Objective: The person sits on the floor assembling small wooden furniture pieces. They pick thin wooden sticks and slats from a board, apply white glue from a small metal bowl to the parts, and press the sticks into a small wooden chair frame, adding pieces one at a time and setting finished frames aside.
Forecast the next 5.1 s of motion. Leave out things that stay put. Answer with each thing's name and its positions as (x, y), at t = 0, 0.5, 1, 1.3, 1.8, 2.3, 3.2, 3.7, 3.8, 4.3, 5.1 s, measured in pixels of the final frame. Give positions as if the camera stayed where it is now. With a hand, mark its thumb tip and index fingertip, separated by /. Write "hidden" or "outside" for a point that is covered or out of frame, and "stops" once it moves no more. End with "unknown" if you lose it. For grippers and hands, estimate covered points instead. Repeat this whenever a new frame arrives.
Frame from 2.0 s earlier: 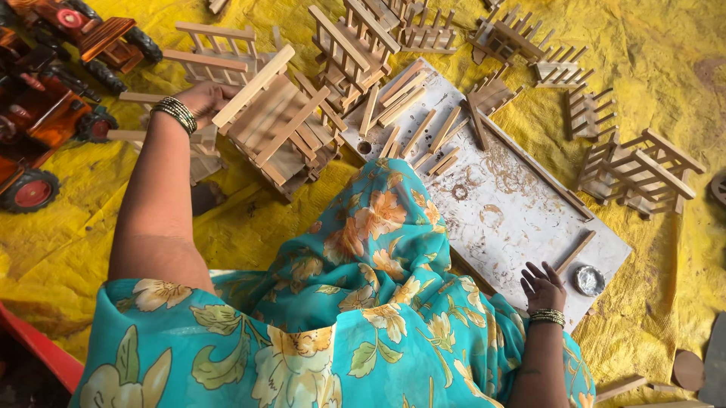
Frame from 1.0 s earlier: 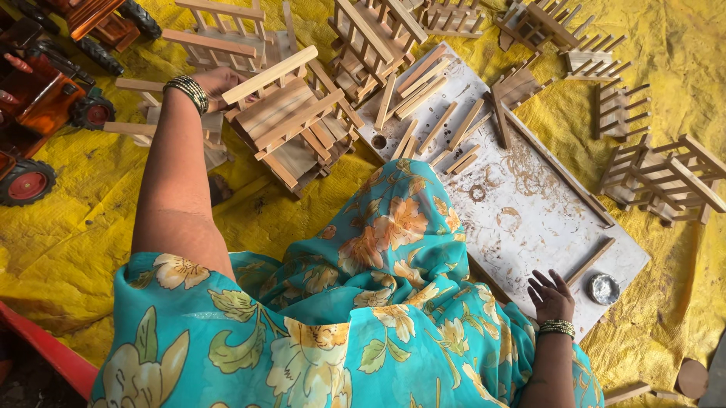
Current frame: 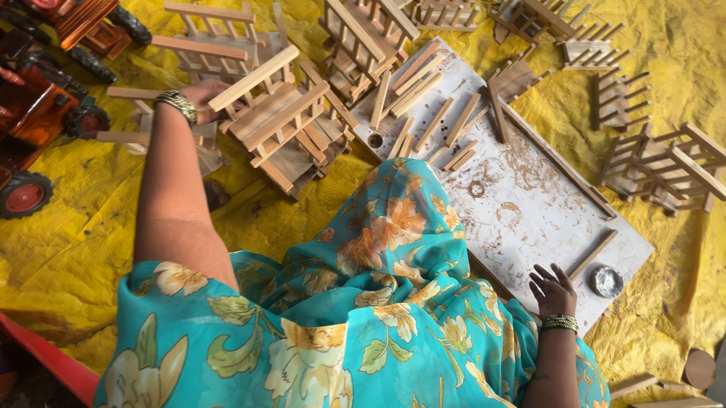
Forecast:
wooden cart frame with top rails: (272, 116) (247, 128) stops
small wooden base with upright pegs: (514, 77) (514, 77) (514, 77) (514, 77) (505, 87) (508, 84) (501, 93) (503, 87) (501, 89) (524, 102) (525, 238)
left hand: (245, 87)/(252, 90) (174, 80)/(185, 76) (384, 121)/(376, 126) (473, 134)/(464, 133) (492, 110)/(483, 100) (513, 107)/(505, 104) (487, 103)/(480, 99) (493, 74)/(491, 72) (490, 80)/(486, 78) (503, 108)/(506, 94) (490, 233)/(494, 227)
right hand: (545, 276)/(551, 257) (536, 279)/(543, 259) (528, 265)/(534, 246) (517, 254)/(521, 234) (530, 261)/(534, 243) (535, 263)/(537, 246) (536, 266)/(537, 250) (535, 263)/(536, 248) (534, 262)/(536, 247) (537, 257)/(539, 242) (534, 270)/(542, 256)

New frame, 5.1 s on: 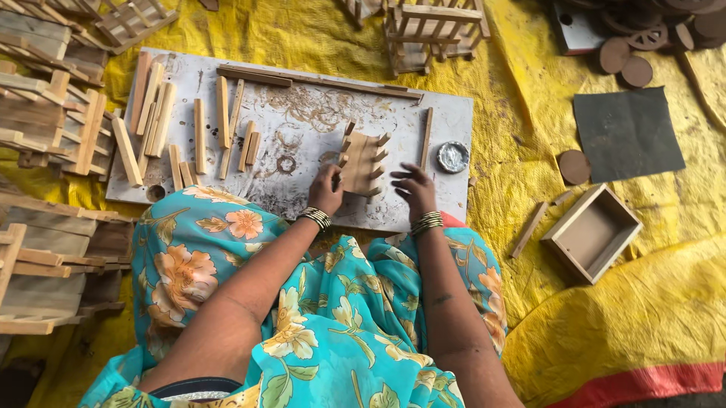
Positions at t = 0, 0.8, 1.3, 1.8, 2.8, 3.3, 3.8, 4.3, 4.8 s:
small metal glue bowl: (451, 156) (453, 158) (453, 157) (450, 159) (304, 176) (316, 186) (313, 195) (313, 188) (313, 180)
left hand: (344, 175)/(341, 167) (341, 186)/(329, 160) (321, 195)/(318, 185) (325, 191)/(323, 182) (288, 156)/(325, 147) (304, 159)/(339, 162) (313, 161)/(346, 176) (306, 157)/(342, 166) (298, 151)/(334, 154)
right hand: (402, 177)/(401, 159) (444, 162)/(458, 143) (437, 166)/(479, 140) (434, 166)/(479, 138) (323, 197)/(332, 153) (335, 204)/(313, 186) (357, 196)/(329, 180) (351, 192)/(345, 178) (367, 192)/(364, 168)

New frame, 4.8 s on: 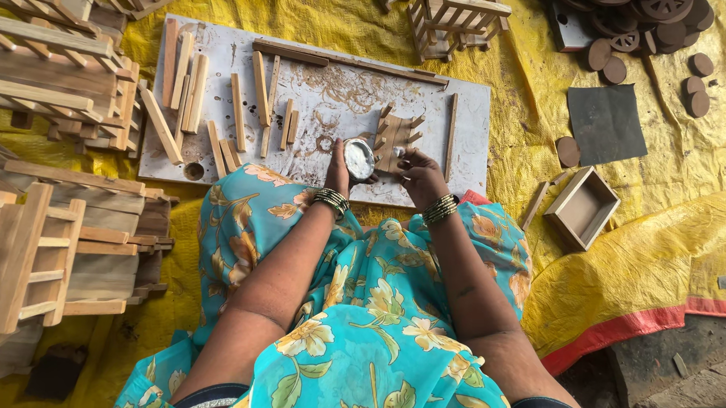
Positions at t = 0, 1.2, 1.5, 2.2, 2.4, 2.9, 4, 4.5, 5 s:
small metal glue bowl: (358, 160) (348, 143) (354, 145) (356, 146) stops
left hand: (337, 132)/(369, 136) (321, 126)/(345, 120) (328, 125)/(357, 121) (331, 130)/(360, 127) stops
right hand: (402, 172)/(400, 149) (401, 179)/(386, 162) (402, 173)/(401, 148) (409, 162)/(391, 143) (407, 165)/(388, 143) (406, 167)/(395, 144) (409, 144)/(387, 124) (410, 151)/(393, 131) (408, 144)/(390, 129)

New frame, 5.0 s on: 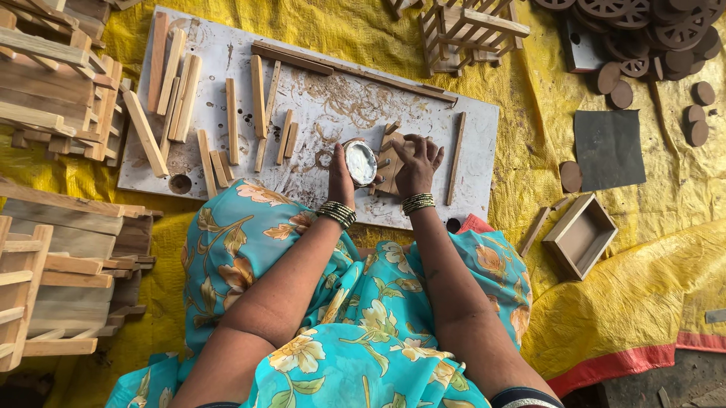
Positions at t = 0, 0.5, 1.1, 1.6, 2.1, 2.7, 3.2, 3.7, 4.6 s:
small metal glue bowl: (360, 163) (360, 163) (361, 163) (363, 165) (363, 166) (363, 164) (362, 164) (348, 164) (448, 173)
left hand: (334, 145)/(363, 142) (335, 145)/(364, 141) (337, 145)/(365, 142) (339, 147)/(368, 143) (339, 147)/(368, 145) (339, 147)/(368, 143) (339, 147)/(367, 143) (319, 145)/(347, 135) (451, 146)/(455, 155)
right hand: (409, 160)/(391, 144) (411, 159)/(391, 142) (422, 150)/(404, 127) (416, 153)/(397, 124) (418, 149)/(397, 129) (419, 143)/(403, 129) (431, 143)/(412, 121) (477, 180)/(497, 155) (527, 183)/(545, 177)

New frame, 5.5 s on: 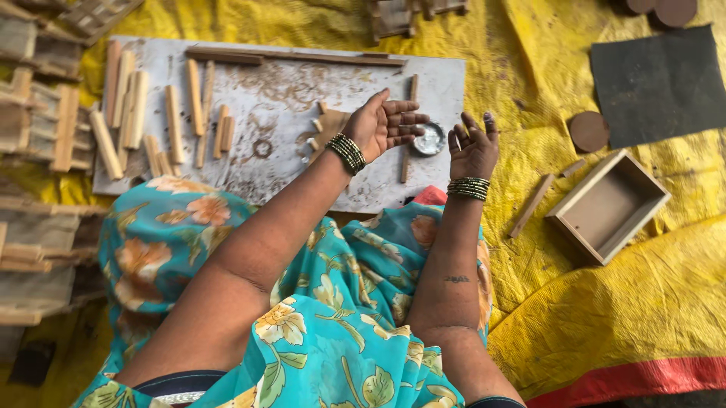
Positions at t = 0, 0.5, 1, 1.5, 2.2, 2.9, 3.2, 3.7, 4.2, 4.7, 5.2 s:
dark brown wooden stick: (225, 57) (225, 57) (225, 57) (225, 57) (225, 57) (225, 57) (225, 57) (225, 57) (231, 59) (242, 67) (234, 87)
pale wooden stick: (138, 109) (138, 109) (138, 109) (141, 96) (165, 100) (197, 75) (147, 94) (147, 102) stops
left hand: (385, 90)/(417, 106) (179, 95)/(181, 121) (201, 125)/(185, 125) (173, 125)/(152, 116) (188, 123)/(183, 116) (224, 106)/(210, 90) (166, 99)/(155, 93) (225, 105)/(217, 99) (253, 78)/(259, 57) (279, 65)/(273, 65) (150, 113)/(152, 114)
right hand: (476, 129)/(490, 112) (459, 134)/(467, 120) (476, 137)/(485, 122) (484, 137)/(490, 123) (485, 131)/(489, 119) (483, 134)/(488, 122) (484, 136)/(489, 123) (484, 133)/(488, 120) (487, 139)/(491, 126) (487, 131)/(491, 117) (485, 128)/(488, 115)

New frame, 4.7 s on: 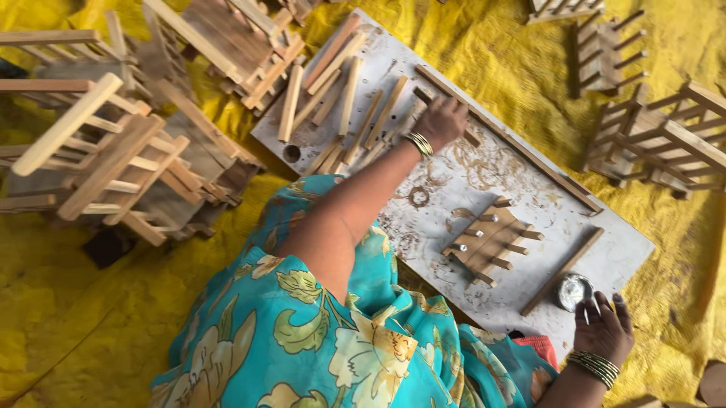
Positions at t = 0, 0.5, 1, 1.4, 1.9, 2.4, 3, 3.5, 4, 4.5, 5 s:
dark brown wooden stick: (447, 118) (427, 130) stops
reddish wooden stick: (331, 51) (331, 51) (331, 51) (331, 51) (331, 51) (331, 51) (345, 39) (435, 194) (421, 183) stops
pale wooden stick: (349, 96) (349, 96) (349, 96) (349, 96) (349, 96) (349, 96) (349, 96) (349, 96) (349, 96) (352, 77) (422, 170)
left hand: (462, 120)/(456, 115) (323, 83)/(322, 84) (305, 96)/(302, 89) (336, 79)/(331, 65) (338, 59)/(328, 44) (328, 53)/(323, 43) (351, 27)/(344, 9) (439, 193)/(436, 183) (346, 98)/(334, 90) (357, 95)/(347, 88) (400, 186)/(399, 168)
right hand: (606, 305)/(618, 295) (605, 300)/(616, 292) (603, 300)/(615, 291) (604, 308)/(615, 300) (601, 319)/(612, 309) (604, 323)/(616, 314) (608, 321)/(621, 313) (602, 301)/(614, 294) (597, 299)/(609, 291) (598, 303)/(611, 296) (589, 300)/(602, 293)

